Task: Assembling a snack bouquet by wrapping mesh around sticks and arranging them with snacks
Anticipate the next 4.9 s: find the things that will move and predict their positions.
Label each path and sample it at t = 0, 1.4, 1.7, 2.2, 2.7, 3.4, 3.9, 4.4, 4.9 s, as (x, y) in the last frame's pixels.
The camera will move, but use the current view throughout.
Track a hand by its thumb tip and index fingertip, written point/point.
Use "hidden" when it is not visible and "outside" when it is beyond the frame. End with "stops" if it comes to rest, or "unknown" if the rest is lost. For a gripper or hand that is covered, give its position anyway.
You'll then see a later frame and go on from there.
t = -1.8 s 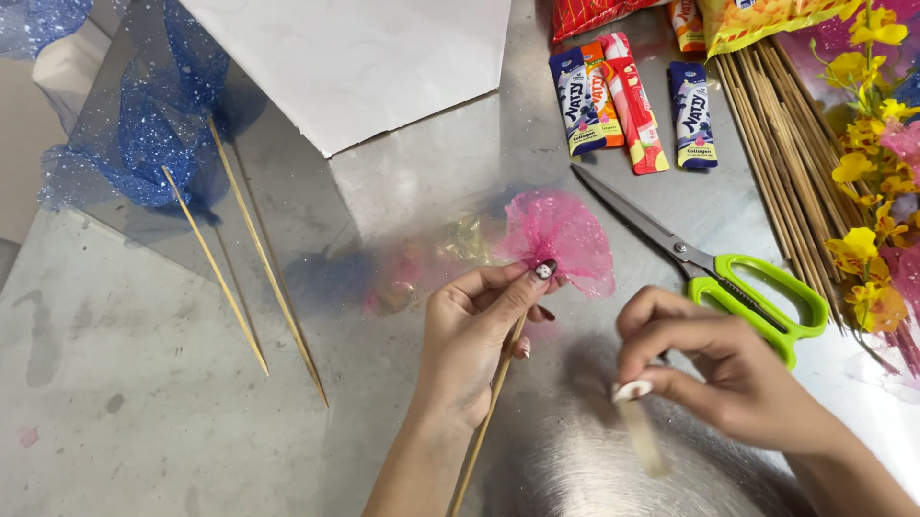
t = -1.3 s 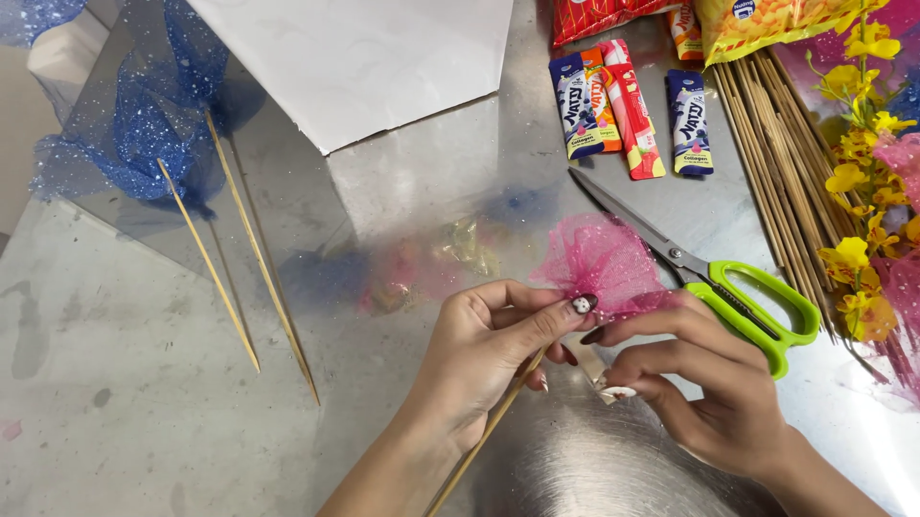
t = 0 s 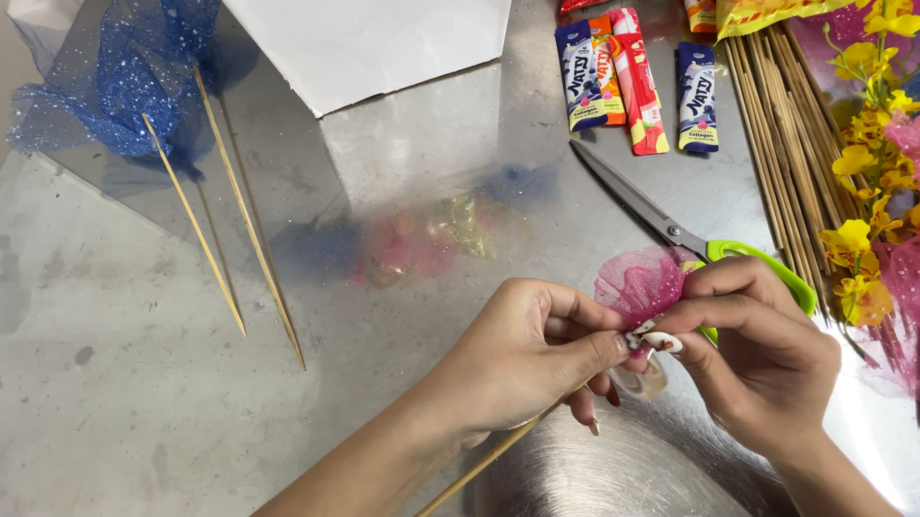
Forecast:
pink mesh flower on a wooden stick: (638, 292) (665, 309) (678, 308) (699, 315) (695, 389) (644, 411) (647, 406) (679, 402) (667, 386)
roll of clear tape: (638, 376) (645, 406) (657, 389) (666, 380) (640, 369) (608, 355) (623, 357) (651, 374) (661, 348)
left hand: (634, 342)/(630, 345) (664, 372)/(654, 377) (654, 363)/(652, 347) (646, 354)/(648, 341) (637, 415)/(652, 423) (583, 416)/(596, 432) (583, 403)/(587, 383) (610, 405)/(594, 364) (600, 388)/(615, 386)
right hand: (670, 331)/(667, 317) (668, 358)/(654, 217) (720, 351)/(638, 240) (693, 415)/(618, 366) (681, 424)/(603, 333) (614, 340)/(572, 335) (634, 338)/(603, 331) (658, 344)/(620, 358) (684, 315)/(621, 332)

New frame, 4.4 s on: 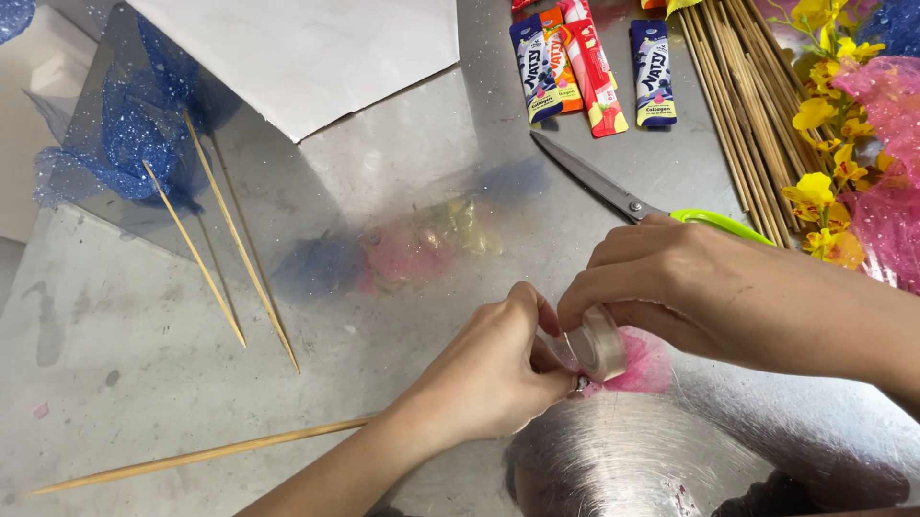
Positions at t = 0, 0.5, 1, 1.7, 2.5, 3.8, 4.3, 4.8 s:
pink mesh flower on a wooden stick: (630, 368) (620, 354) (598, 288) (600, 291) (630, 319) (577, 249) (588, 255) (599, 259)
roll of clear tape: (595, 343) (602, 318) (610, 371) (576, 368) (613, 371) (610, 336) (602, 353) (612, 357)
left hand: (565, 377)/(552, 341) (559, 362)/(572, 359) (562, 309)/(572, 303) (554, 318)/(570, 306) (587, 344)/(597, 343) (553, 293)/(557, 283) (561, 293)/(568, 285) (568, 304)/(572, 290)
right hand: (597, 314)/(568, 332) (620, 286)/(563, 308) (666, 372)/(618, 368) (656, 390)/(619, 374) (651, 297)/(637, 286) (606, 363)/(642, 335) (620, 334)/(594, 307) (637, 334)/(590, 305)

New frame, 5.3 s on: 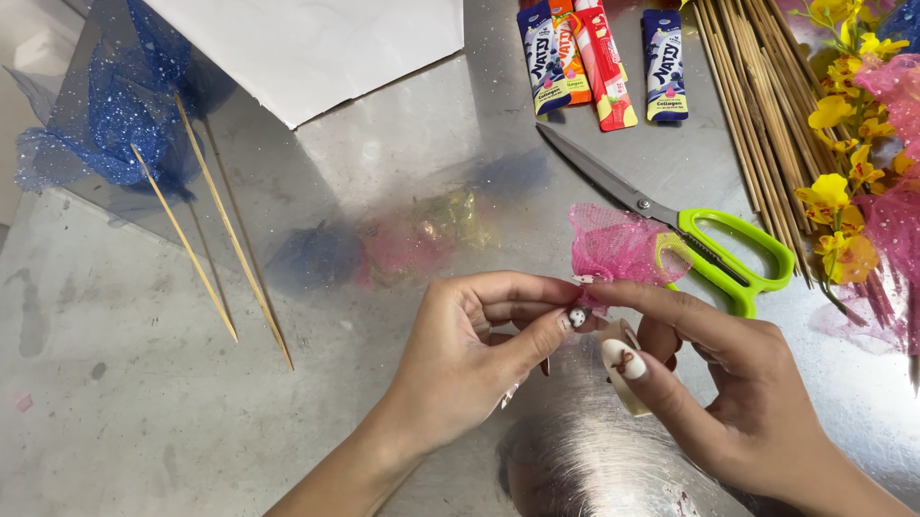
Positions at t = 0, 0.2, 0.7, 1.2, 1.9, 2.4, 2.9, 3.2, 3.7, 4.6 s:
pink mesh flower on a wooden stick: (612, 253) (613, 255) (605, 258) (614, 256) (630, 283) (638, 269) (632, 273) (633, 262) (626, 264) (662, 319)
roll of clear tape: (630, 376) (627, 378) (620, 374) (588, 337) (584, 361) (609, 364) (627, 364) (633, 357) (634, 349) (600, 371)
left hand: (575, 319)/(583, 300) (577, 322)/(583, 307) (582, 331)/(577, 308) (569, 313)/(570, 295) (587, 327)/(586, 311) (599, 319)/(600, 307) (593, 324)/(599, 309) (598, 306)/(607, 310) (600, 313)/(599, 308) (601, 337)/(599, 331)
right hand: (616, 354)/(588, 286) (613, 363)/(584, 288) (605, 367)/(582, 292) (688, 306)/(671, 262) (681, 304)/(625, 292) (628, 362)/(619, 314) (622, 335)/(612, 335) (620, 334)/(594, 314) (627, 330)/(607, 317) (607, 355)/(593, 356)

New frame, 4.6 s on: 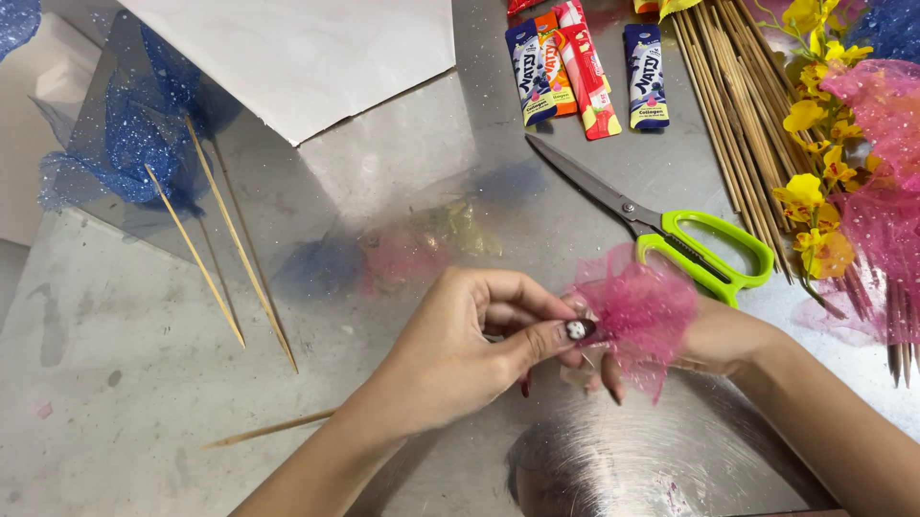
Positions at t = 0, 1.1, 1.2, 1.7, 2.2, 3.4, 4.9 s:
pink mesh flower on a wooden stick: (632, 313) (607, 362) (606, 361) (573, 275) (572, 272) (613, 278) (588, 244)
roll of clear tape: (582, 366) (554, 331) (552, 325) (567, 354) (584, 386) (628, 401) (576, 364)
left hand: (577, 331)/(576, 326) (553, 372)/(523, 338) (559, 360)/(521, 334) (525, 323)/(510, 290) (535, 303)/(548, 286) (562, 324)/(569, 307) (561, 286)/(558, 286)
right hand: (588, 350)/(576, 352) (558, 313)/(531, 323) (554, 312)/(529, 311) (548, 342)/(515, 328) (581, 410)/(576, 338) (605, 416)/(580, 268) (556, 412)/(700, 240)

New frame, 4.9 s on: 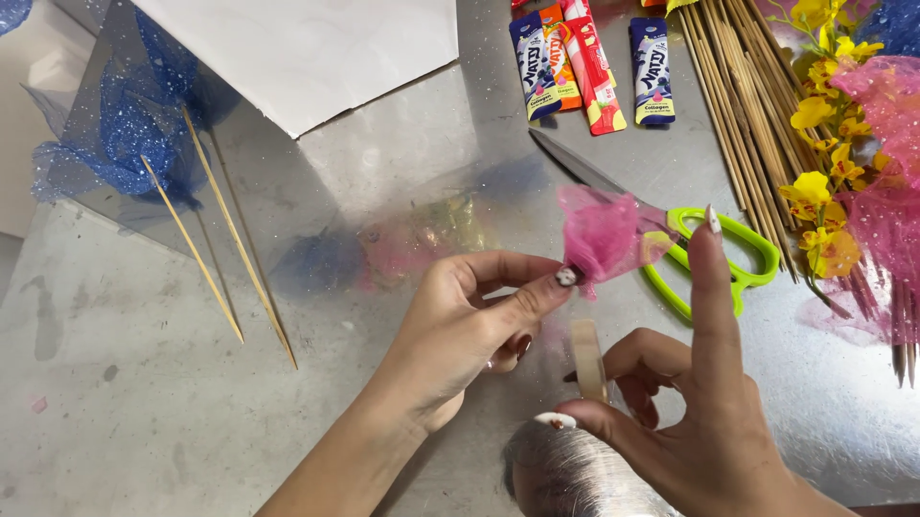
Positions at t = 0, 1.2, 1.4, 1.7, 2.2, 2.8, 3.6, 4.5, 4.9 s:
pink mesh flower on a wooden stick: (601, 241) (612, 261) (618, 259) (624, 255) (609, 235) (562, 164) (537, 163) (556, 212) (560, 218)
roll of clear tape: (588, 363) (612, 344) (608, 338) (603, 330) (594, 318) (546, 250) (504, 241) (509, 282) (508, 291)
green-handled scissors: (654, 220) (654, 220) (654, 220) (654, 220) (654, 220) (645, 219) (772, 337) (743, 313) (732, 316)
left hand: (573, 284)/(569, 283) (581, 297)/(588, 307) (585, 290)/(593, 304) (587, 283)/(599, 311) (570, 284)/(586, 281) (520, 196)/(534, 212) (491, 190)/(497, 208) (509, 231)/(519, 237) (519, 235)/(525, 245)
right hand: (566, 412)/(718, 238) (606, 375)/(597, 268) (603, 348)/(590, 295) (606, 327)/(595, 305) (590, 344)/(568, 288) (694, 297)/(717, 250) (787, 390)/(847, 367) (768, 367)/(825, 348) (767, 369)/(813, 345)

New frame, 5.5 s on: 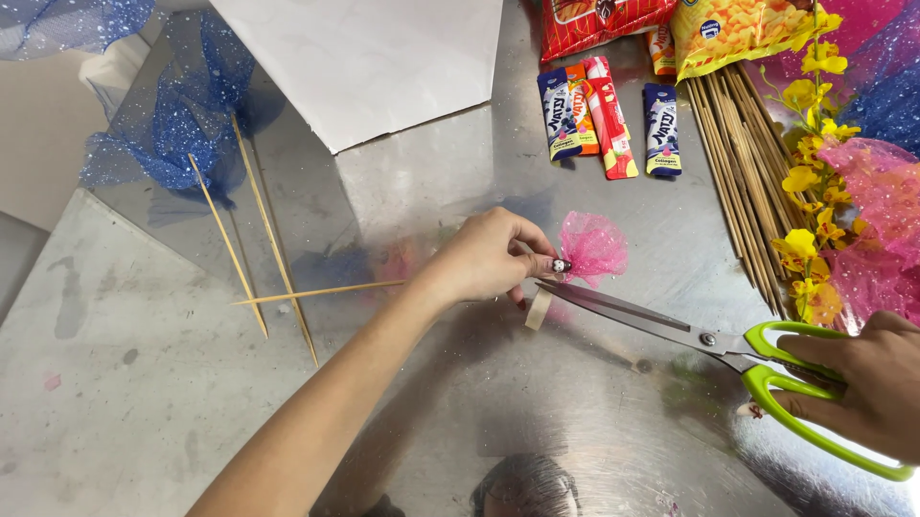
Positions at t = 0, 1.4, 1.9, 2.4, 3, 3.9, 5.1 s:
pink mesh flower on a wooden stick: (589, 247) (591, 157) (620, 170) (640, 192) (655, 198) (676, 235) (738, 263)
roll of clear tape: (539, 306) (551, 242) (568, 143) stops
green-handled scissors: (726, 346) (665, 272) (678, 270) stops
left hand: (552, 264)/(557, 271) (564, 181)/(567, 189) (602, 204)/(600, 210) (629, 222)/(629, 239) (626, 226)/(620, 240) (646, 258)/(637, 270) (664, 320)/(650, 333)
right hand: (766, 400)/(793, 374) (679, 316)/(718, 301) (632, 296)/(613, 231) (642, 250)/(648, 224) (644, 235)/(655, 228) (650, 283)/(651, 271) (693, 301)/(653, 278)

